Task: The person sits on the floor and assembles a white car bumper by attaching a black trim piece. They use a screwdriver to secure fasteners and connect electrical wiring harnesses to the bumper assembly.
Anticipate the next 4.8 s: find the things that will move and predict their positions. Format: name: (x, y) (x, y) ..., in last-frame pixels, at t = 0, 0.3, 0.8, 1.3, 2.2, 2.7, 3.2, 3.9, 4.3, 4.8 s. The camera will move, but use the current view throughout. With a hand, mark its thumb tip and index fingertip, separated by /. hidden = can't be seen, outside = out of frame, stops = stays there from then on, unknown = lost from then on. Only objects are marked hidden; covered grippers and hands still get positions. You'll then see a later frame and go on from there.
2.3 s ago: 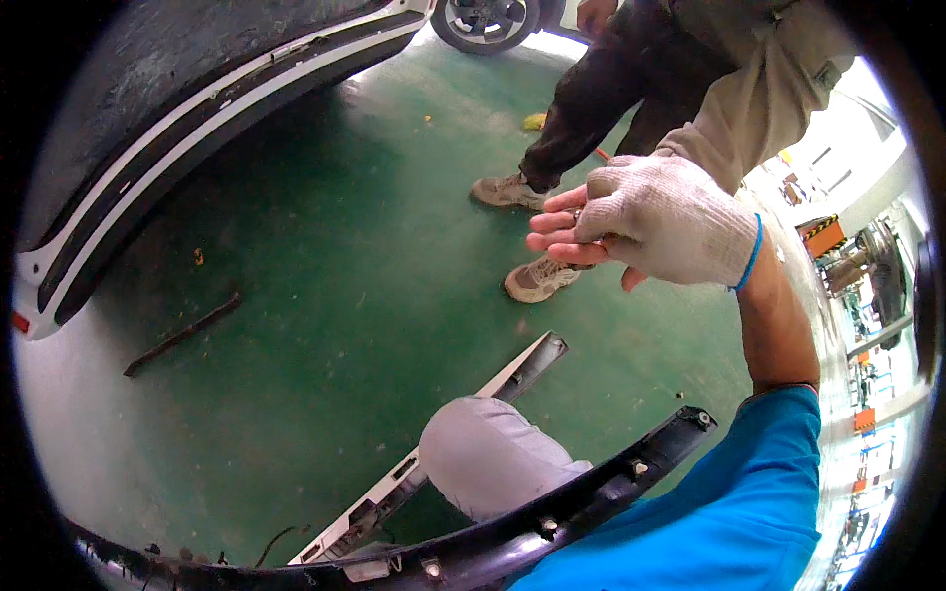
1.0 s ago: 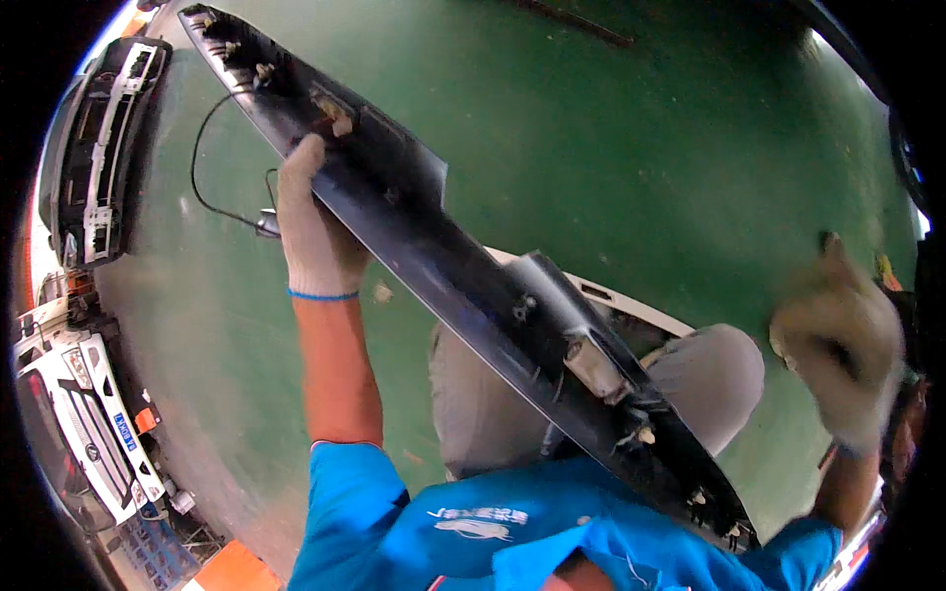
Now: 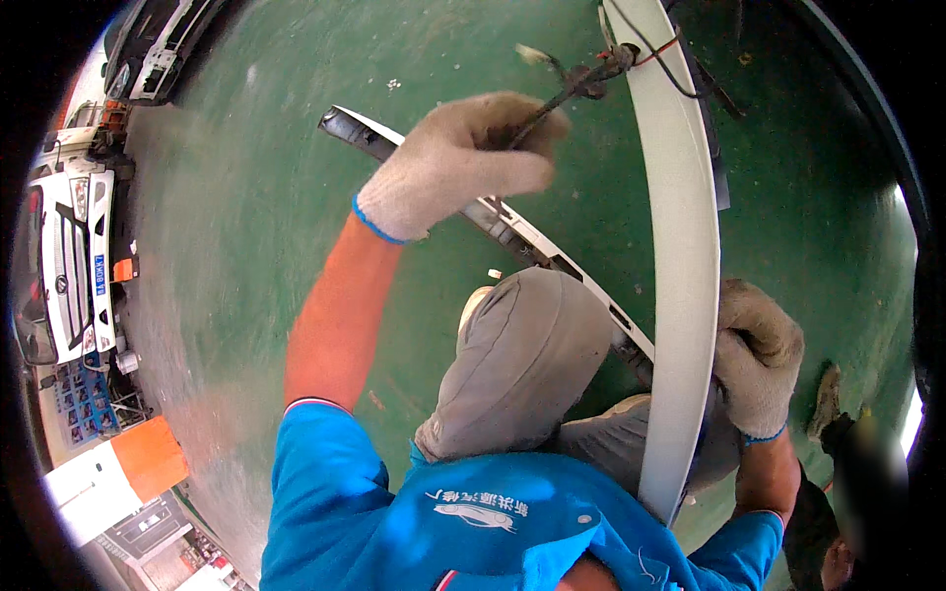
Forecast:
long white car trim panel with black underside: (684, 251) (679, 244) (567, 260) (608, 345) (600, 430) stops
small clear light bulb: hidden hidden hidden hidden (719, 332) (738, 322) (726, 314) (709, 305) (701, 306) (692, 311)
brown wiring harness with bulb socket: (541, 115) (552, 127) (313, 28) (493, 169) (497, 259) (507, 250) (506, 250) (490, 251) stops
left hand: (544, 170)/(554, 135) (516, 236)/(519, 229) (157, 256)/(258, 353) (649, 177)/(679, 186) (661, 331)/(670, 276) (653, 292)/(664, 261) (648, 290)/(663, 257) (639, 291)/(656, 265) (646, 297)/(659, 272) (650, 299)/(664, 275)
right hand: (702, 344)/(700, 326) (703, 342)/(699, 320) (623, 377)/(616, 356) (584, 453)/(574, 434) (727, 345)/(731, 322) (740, 347)/(756, 323) (732, 343)/(738, 316) (722, 331)/(723, 316) (712, 330)/(716, 313) (736, 320)/(722, 294)

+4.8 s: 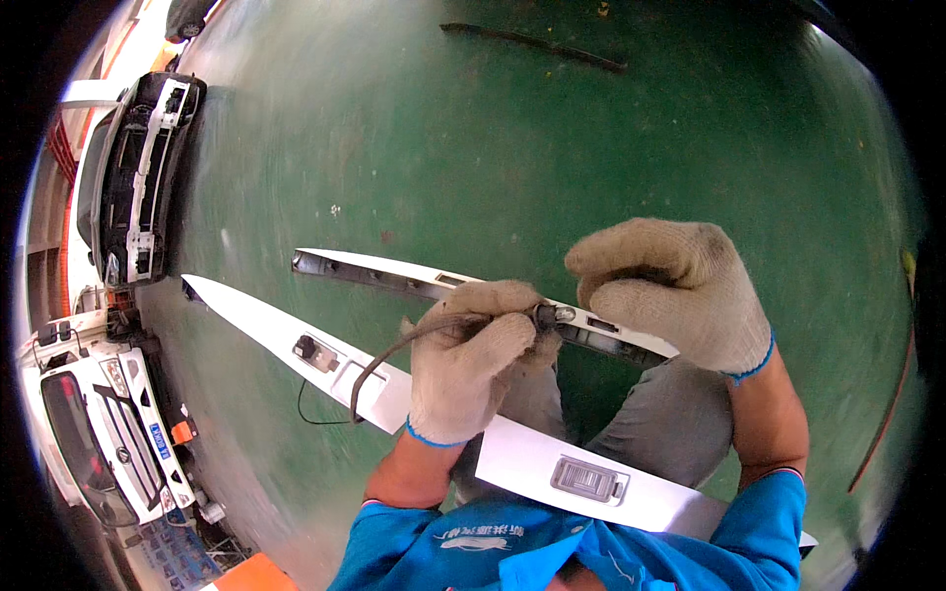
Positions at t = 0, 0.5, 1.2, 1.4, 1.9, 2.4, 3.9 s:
long white car trim panel with black underside: (500, 451) (482, 452) (450, 329) (450, 302) (487, 300) (477, 278) (465, 254)
small clear light bulb: (565, 315) (549, 282) (491, 531) (465, 469) (486, 461) (599, 359) hidden
brown wiring harness with bulb socket: (396, 346) (383, 349) (333, 409) (366, 342) (346, 347) (350, 294) hidden
left hand: (511, 327)/(519, 299) (504, 302)/(505, 278) (458, 516)/(479, 500) (444, 441)/(427, 364) (415, 413)/(437, 379) (526, 368)/(565, 342) (567, 356)/(593, 333)
right hand: (596, 305)/(581, 285) (588, 479)/(569, 369) (674, 437)/(613, 349) (680, 409)/(615, 317) (676, 398)/(598, 301) stops

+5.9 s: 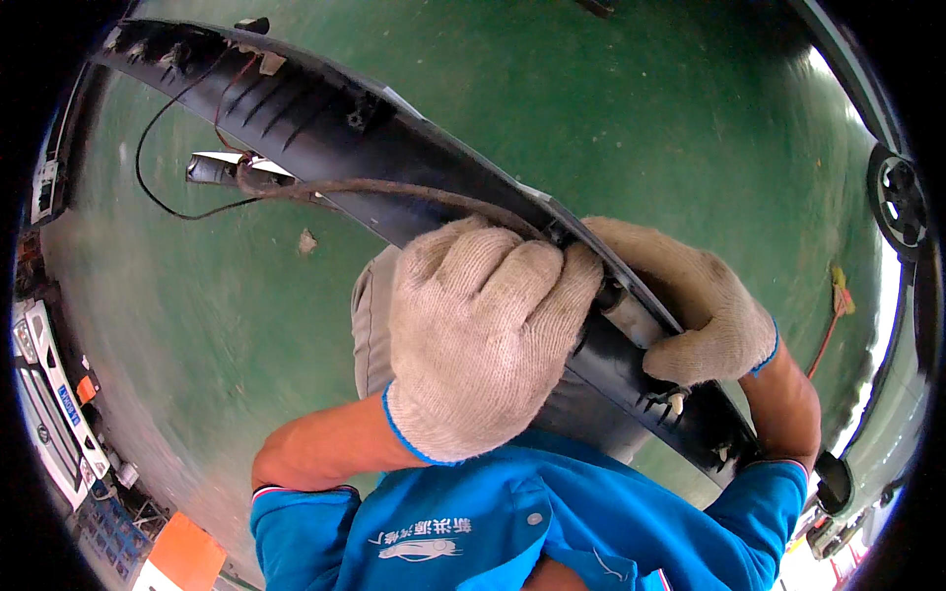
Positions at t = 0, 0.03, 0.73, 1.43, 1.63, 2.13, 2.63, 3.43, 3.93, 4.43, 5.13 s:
long white car trim panel with black underside: (458, 185) (458, 185) (460, 155) (470, 154) (462, 154) (467, 160) (536, 124) (469, 167) (433, 179) (446, 176) (446, 156)
small clear light bulb: hidden hidden hidden hidden hidden (619, 319) (633, 322) (571, 321) (561, 312) hidden hidden
brown wiring harness with bulb socket: (406, 189) (406, 189) (376, 173) (278, 262) (281, 274) (306, 241) (336, 219) (277, 241) (276, 212) (383, 152) (390, 149)
left hand: (556, 318)/(583, 260) (558, 318)/(584, 259) (565, 309)/(591, 263) (513, 382)/(560, 348) (500, 380)/(552, 353) (519, 367)/(572, 316) (519, 375)/(573, 321) (471, 344)/(516, 304) (456, 335)/(509, 285) (524, 324)/(577, 271) (530, 324)/(576, 272)
right hand: (654, 359)/(585, 231) (653, 359)/(585, 231) (657, 359)/(599, 230) (700, 380)/(632, 251) (697, 383)/(625, 250) (695, 386)/(632, 248) (705, 359)/(670, 239) (687, 363)/(621, 227) (667, 362)/(603, 223) (671, 373)/(599, 232) (671, 366)/(603, 221)

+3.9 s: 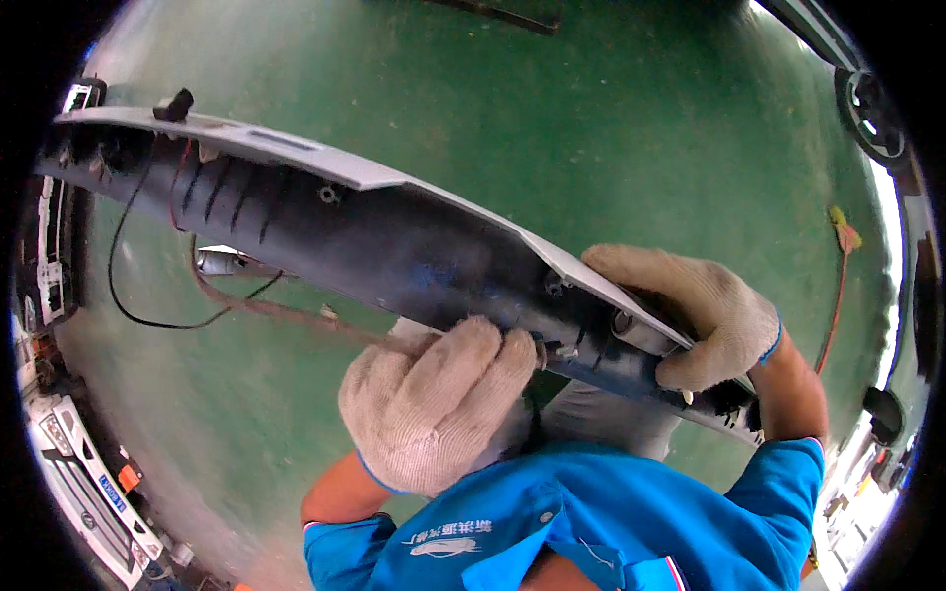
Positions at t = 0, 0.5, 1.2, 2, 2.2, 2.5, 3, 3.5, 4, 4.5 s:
long white car trim panel with black underside: (436, 259) (446, 254) (442, 236) (449, 239) (448, 239) (454, 230) (446, 233) (442, 248) (445, 265) (452, 284)
brown wiring harness with bulb socket: (310, 318) (389, 250) (393, 243) (403, 236) (402, 237) (403, 237) (400, 247) (398, 278) (420, 246) (435, 270)
left hand: (485, 388)/(519, 342) (539, 369)/(573, 315) (544, 368)/(573, 316) (563, 352)/(583, 311) (569, 346)/(585, 305) (572, 336)/(584, 295) (565, 329)/(577, 290) (558, 326)/(574, 292) (567, 335)/(577, 294) (572, 342)/(581, 308)
right hand: (670, 369)/(590, 263) (672, 380)/(589, 269) (673, 373)/(589, 261) (670, 371)/(593, 264) (670, 368)/(594, 263) (666, 363)/(587, 260) (656, 364)/(581, 257) (650, 367)/(576, 259) (644, 366)/(568, 261) (644, 365)/(570, 274)

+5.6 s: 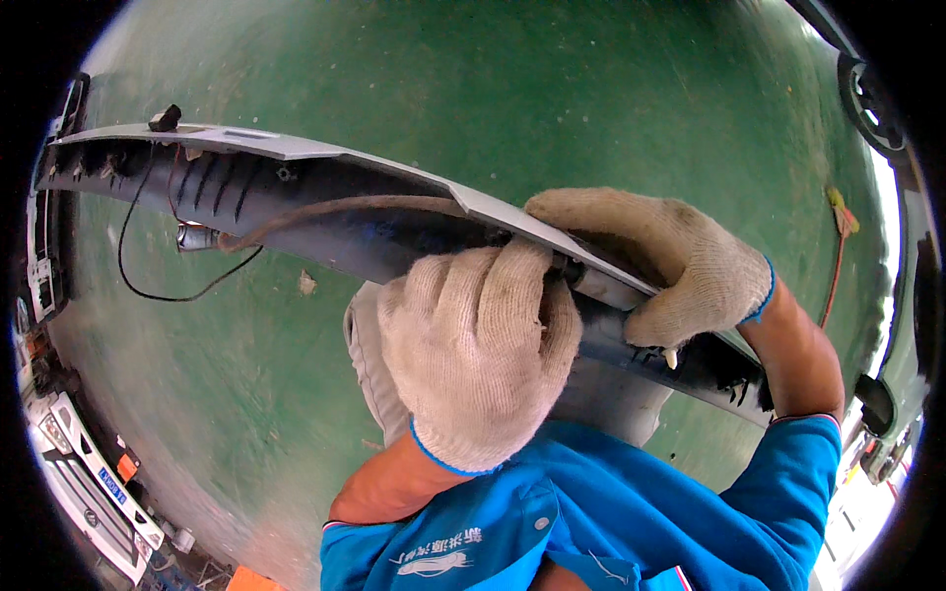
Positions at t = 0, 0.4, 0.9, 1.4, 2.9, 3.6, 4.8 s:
long white car trim panel with black underside: (402, 225) (402, 225) (402, 223) (397, 219) (395, 198) stops
left hand: (538, 293)/(539, 252) (541, 289)/(541, 253) (542, 288)/(548, 252) (537, 279)/(541, 243) (526, 276)/(538, 241) (514, 315)/(539, 258) (504, 276)/(517, 245)

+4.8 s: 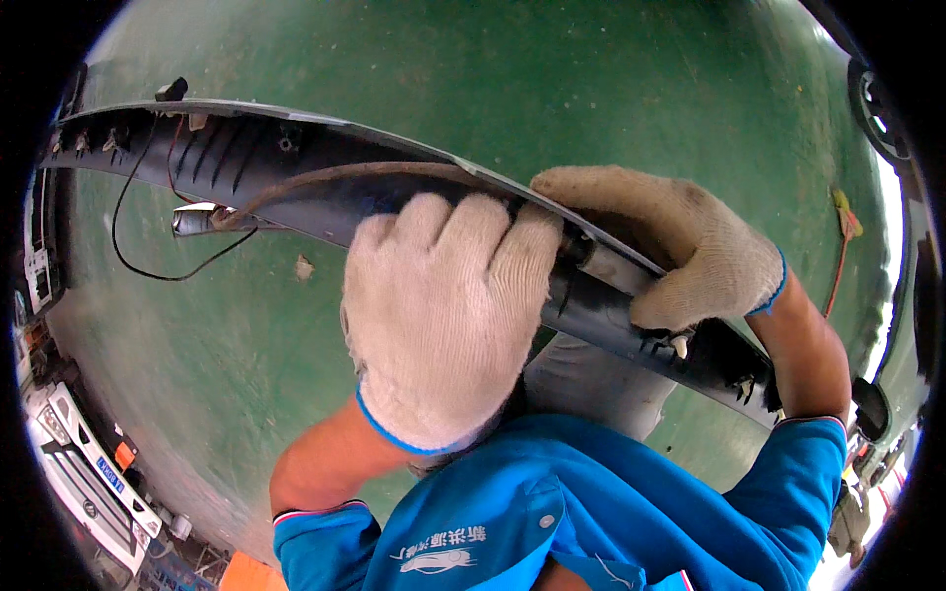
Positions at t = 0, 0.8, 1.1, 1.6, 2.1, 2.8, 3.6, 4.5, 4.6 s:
long white car trim panel with black underside: (406, 177) (408, 182) (406, 180) (405, 187) (418, 214) (389, 299) (439, 200) stops
small clear light bulb: hidden hidden (565, 258) hidden hidden hidden hidden (500, 289) (502, 280)
brown wiring harness with bulb socket: (377, 168) (364, 177) (360, 170) (374, 170) (391, 179) (249, 258) (318, 237) (367, 184) (364, 181)
left hand: (518, 265)/(534, 235) (495, 266)/(494, 234) (486, 266)/(486, 228) (534, 292)/(527, 263) (557, 282)/(550, 261) (392, 422)/(352, 364) (462, 321)/(458, 288) (431, 279)/(437, 240) (434, 276)/(439, 240)
right hand: (646, 320)/(544, 187) (646, 316)/(547, 191) (646, 315)/(548, 195) (650, 314)/(553, 188) (641, 311)/(551, 199) (598, 399)/(506, 295) (499, 290)/(466, 258) (523, 284)/(513, 262) (527, 274)/(515, 252)

